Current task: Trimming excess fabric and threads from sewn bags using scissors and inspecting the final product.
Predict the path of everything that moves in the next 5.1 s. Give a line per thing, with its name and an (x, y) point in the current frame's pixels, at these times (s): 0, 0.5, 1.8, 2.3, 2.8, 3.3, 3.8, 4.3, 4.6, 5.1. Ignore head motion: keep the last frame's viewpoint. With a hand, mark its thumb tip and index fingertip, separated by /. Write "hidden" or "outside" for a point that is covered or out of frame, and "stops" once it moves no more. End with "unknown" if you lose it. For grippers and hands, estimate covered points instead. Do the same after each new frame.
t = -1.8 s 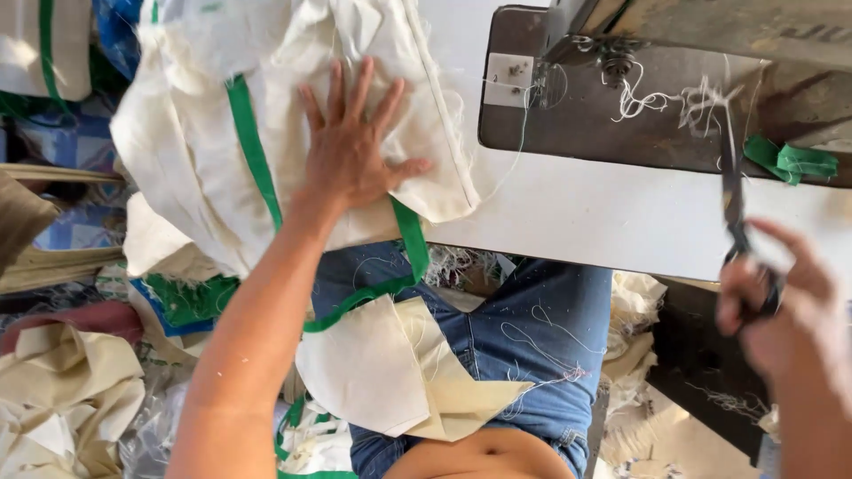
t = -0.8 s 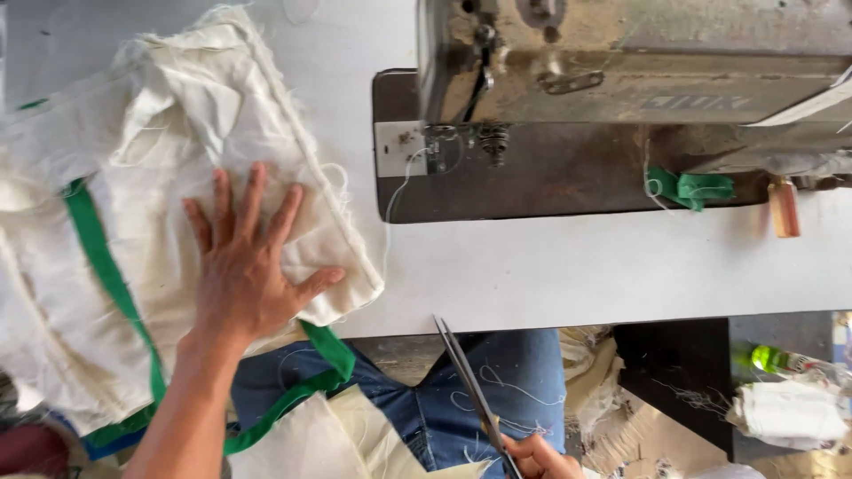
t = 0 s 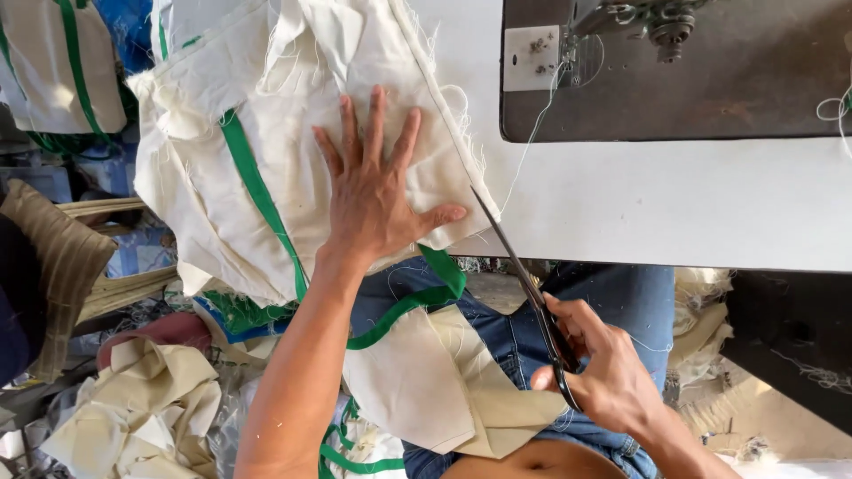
cream fabric bag with green handles: (306, 146) (308, 143) (297, 148) (296, 144) (295, 146) (298, 149) (326, 162) (328, 163) stops
black tailor's scissors: (532, 290) (531, 269) (532, 274) (525, 296) (530, 284) (534, 300) (536, 310) (535, 306) (535, 308) (536, 316)
left hand: (465, 213)/(415, 107) (470, 223)/(422, 114) (453, 211)/(394, 114) (450, 209)/(397, 108) (454, 215)/(399, 113) (458, 219)/(404, 120) (483, 251)/(433, 145) (487, 258)/(437, 151) stops
right hand: (529, 376)/(544, 303) (516, 358)/(547, 283) (525, 368)/(549, 286) (518, 384)/(538, 304) (531, 361)/(549, 297) (554, 365)/(553, 318) (515, 403)/(558, 330) (508, 395)/(554, 326) (508, 397)/(554, 327) (553, 381)/(554, 340)

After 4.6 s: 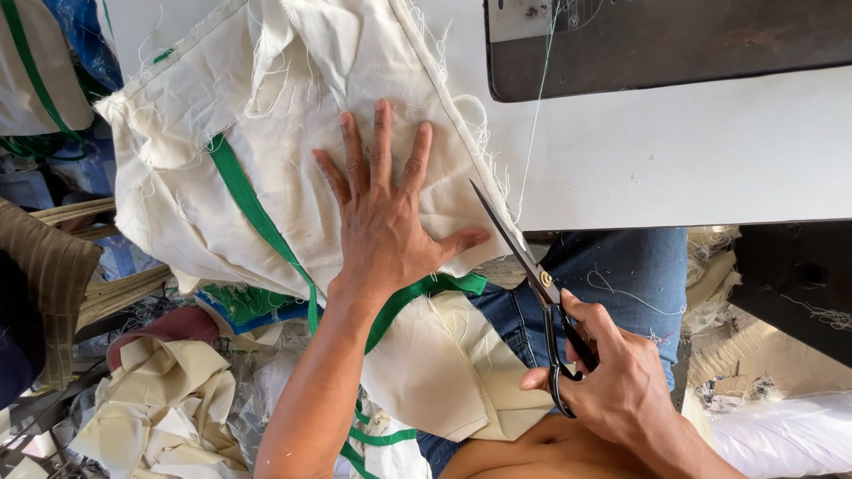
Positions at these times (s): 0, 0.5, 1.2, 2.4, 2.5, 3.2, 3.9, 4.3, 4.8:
cream fabric bag with green handles: (304, 149) (310, 150) (328, 155) (353, 172) (359, 177) (365, 184) (363, 193) (376, 203) (375, 202)
left hand: (492, 237)/(427, 124) (493, 238)/(428, 125) (507, 260)/(452, 145) (525, 299)/(484, 192) (527, 303)/(489, 199) (528, 301)/(496, 216) (483, 165)/(474, 91) (492, 187)/(470, 111) (492, 190)/(468, 115)
right hand: (522, 377)/(566, 300) (567, 357)/(567, 315) (572, 354)/(565, 311) (543, 357)/(567, 311) (537, 360)/(567, 307) (545, 345)/(566, 301) (527, 385)/(566, 316) (516, 367)/(563, 302) (538, 359)/(565, 311)

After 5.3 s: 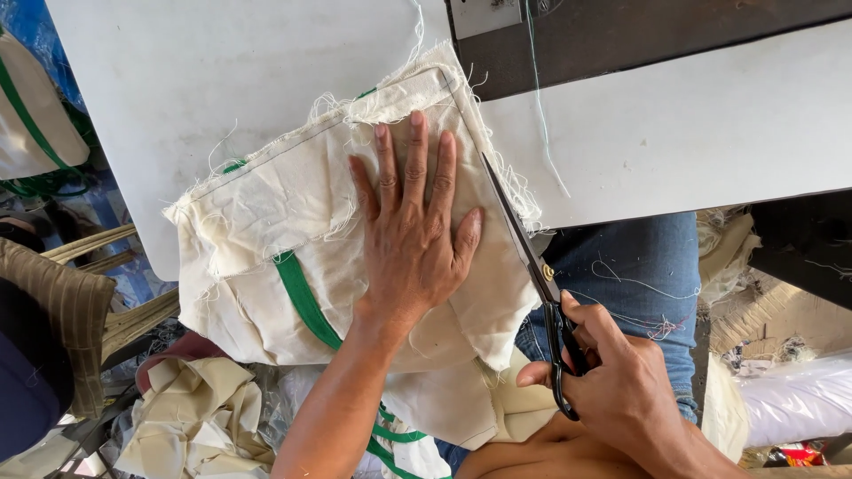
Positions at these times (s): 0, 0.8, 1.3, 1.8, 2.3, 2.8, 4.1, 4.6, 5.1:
cream fabric bag with green handles: (357, 229) (368, 258) (375, 268) (378, 269) (350, 245) (279, 111) (304, 151) (292, 165) (287, 160)
black tailor's scissors: (546, 277) (538, 261) (538, 245) (537, 235) (562, 239) (603, 321) (575, 272) (576, 319) (597, 322)
left hand: (483, 208)/(448, 134) (501, 244)/(470, 170) (508, 261)/(484, 188) (511, 266)/(487, 194) (474, 206)/(418, 132) (421, 197)/(451, 121) (432, 204)/(450, 194) (475, 213)/(443, 185) (478, 209)/(442, 182)
right hand: (578, 356)/(568, 305) (520, 351)/(559, 295) (506, 343)/(555, 278) (509, 330)/(551, 261) (547, 325)/(568, 279) (612, 411)/(608, 343) (594, 370)/(586, 314) (581, 424)/(591, 337) (623, 409)/(629, 347)

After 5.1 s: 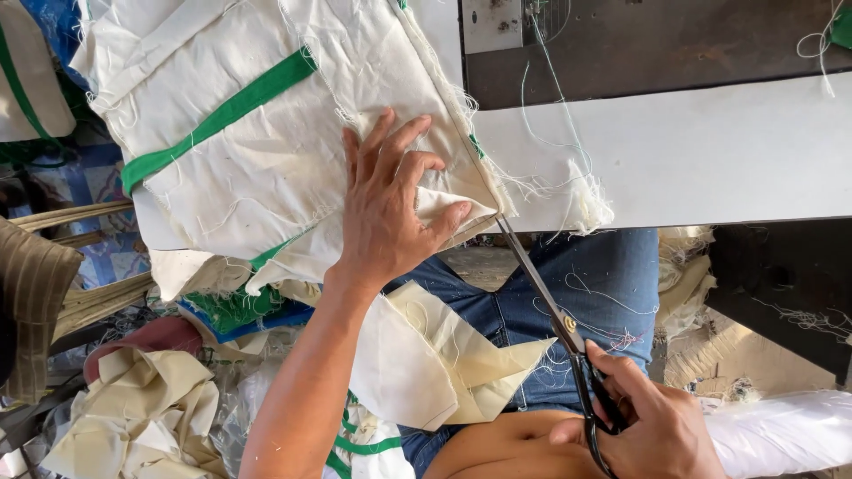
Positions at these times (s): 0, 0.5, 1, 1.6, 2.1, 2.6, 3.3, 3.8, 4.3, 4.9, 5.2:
cream fabric bag with green handles: (300, 133) (296, 132) (302, 128) (302, 129) (314, 140) (317, 141) (327, 149) (328, 143) (332, 151) (343, 153) (345, 160)
black tailor's scissors: (566, 326) (575, 314) (575, 331) (545, 285) (533, 276) (530, 274) (529, 275) (533, 281) (524, 264) (521, 262) (523, 269)
left hand: (469, 202)/(439, 174) (469, 200)/(437, 172) (468, 205)/(439, 173) (470, 213)/(440, 181) (479, 232)/(449, 199) (479, 233)/(452, 201) (484, 250)/(462, 218) (464, 208)/(444, 164) (454, 168)/(431, 92) (467, 198)/(445, 124) (471, 205)/(449, 133)
right hand: (584, 408)/(593, 350) (593, 398)/(603, 341) (569, 429)/(593, 351) (529, 366)/(563, 309) (509, 364)/(557, 294) (519, 345)/(549, 304) (499, 360)/(542, 304) (515, 360)/(551, 317) (503, 347)/(544, 285) (536, 332)/(542, 287) (503, 342)/(540, 293)

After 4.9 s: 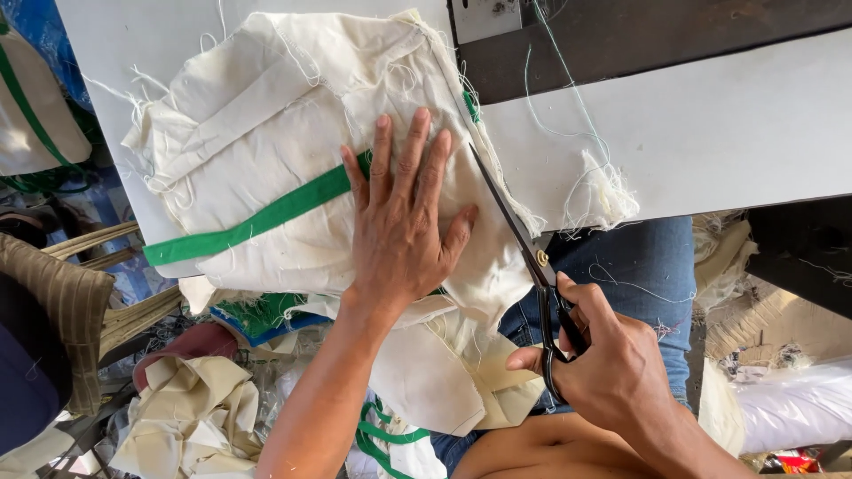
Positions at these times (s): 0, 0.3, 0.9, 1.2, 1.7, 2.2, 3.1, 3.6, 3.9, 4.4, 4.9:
cream fabric bag with green handles: (339, 173) (342, 181) (350, 197) (357, 207) (360, 213) (368, 222) (368, 218) (367, 218) (367, 221) (366, 222) (317, 147)
black tailor's scissors: (541, 262) (543, 271) (543, 261) (544, 254) (545, 268) (547, 256) (544, 264) (543, 246) (538, 240) (542, 225) (589, 281)
left hand: (476, 205)/(444, 130) (481, 213)/(450, 138) (498, 245)/(473, 173) (505, 263)/(483, 190) (507, 273)/(489, 202) (514, 284)/(497, 218) (477, 192)/(479, 119) (480, 196)/(470, 125) (481, 196)/(471, 128) (486, 202)/(477, 137) (457, 149)/(483, 79)
right hand: (562, 336)/(565, 288) (527, 349)/(563, 296) (528, 345)/(563, 288) (530, 334)/(565, 277) (519, 355)/(560, 301) (557, 333)/(566, 291) (574, 336)/(563, 299) (511, 336)/(566, 276) (564, 314)/(563, 272) (542, 310)/(562, 261) (581, 365)/(592, 332)

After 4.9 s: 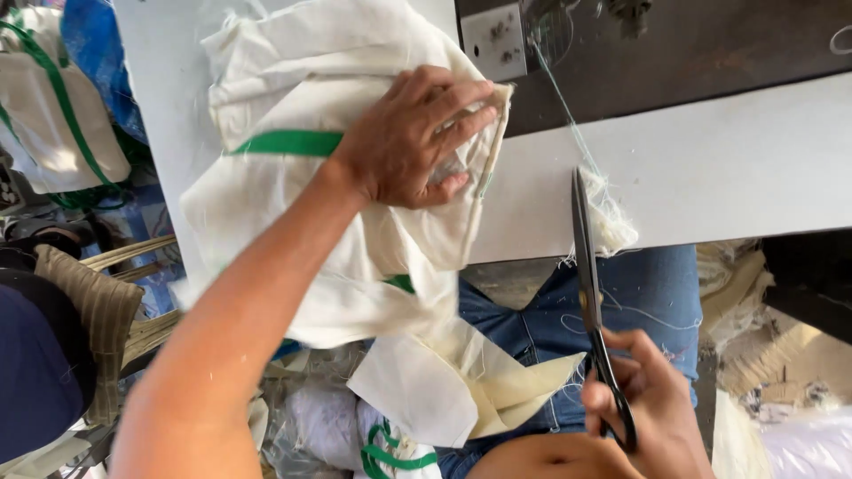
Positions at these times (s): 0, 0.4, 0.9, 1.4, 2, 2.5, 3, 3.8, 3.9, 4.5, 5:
cream fabric bag with green handles: (339, 173) (324, 100) (311, 121) (305, 144) (307, 156) (302, 159) (309, 156) (304, 165) (308, 163) (329, 176) (332, 188)
black tailor's scissors: (590, 303) (594, 323) (595, 321) (530, 282) (554, 319) (560, 319) (573, 331) (550, 294) (552, 296) (547, 298) (551, 308)
left hand: (465, 178)/(488, 117) (489, 79)/(488, 40) (405, 129)/(398, 154) (423, 159)/(437, 123) (471, 182)/(463, 146) (459, 198)/(459, 203) (479, 204)/(466, 204) (484, 211)/(470, 212) (482, 216)/(472, 215) (500, 243)/(483, 240) (505, 255)/(488, 250)
right hand: (581, 384)/(594, 354) (588, 409)/(602, 367) (578, 411)/(600, 355) (526, 350)/(536, 308) (557, 410)/(565, 357) (554, 408)/(565, 352) (557, 418)/(580, 355) (531, 380)/(572, 330) (532, 384)/(573, 324) (518, 383)/(574, 319) (521, 392)/(571, 335)

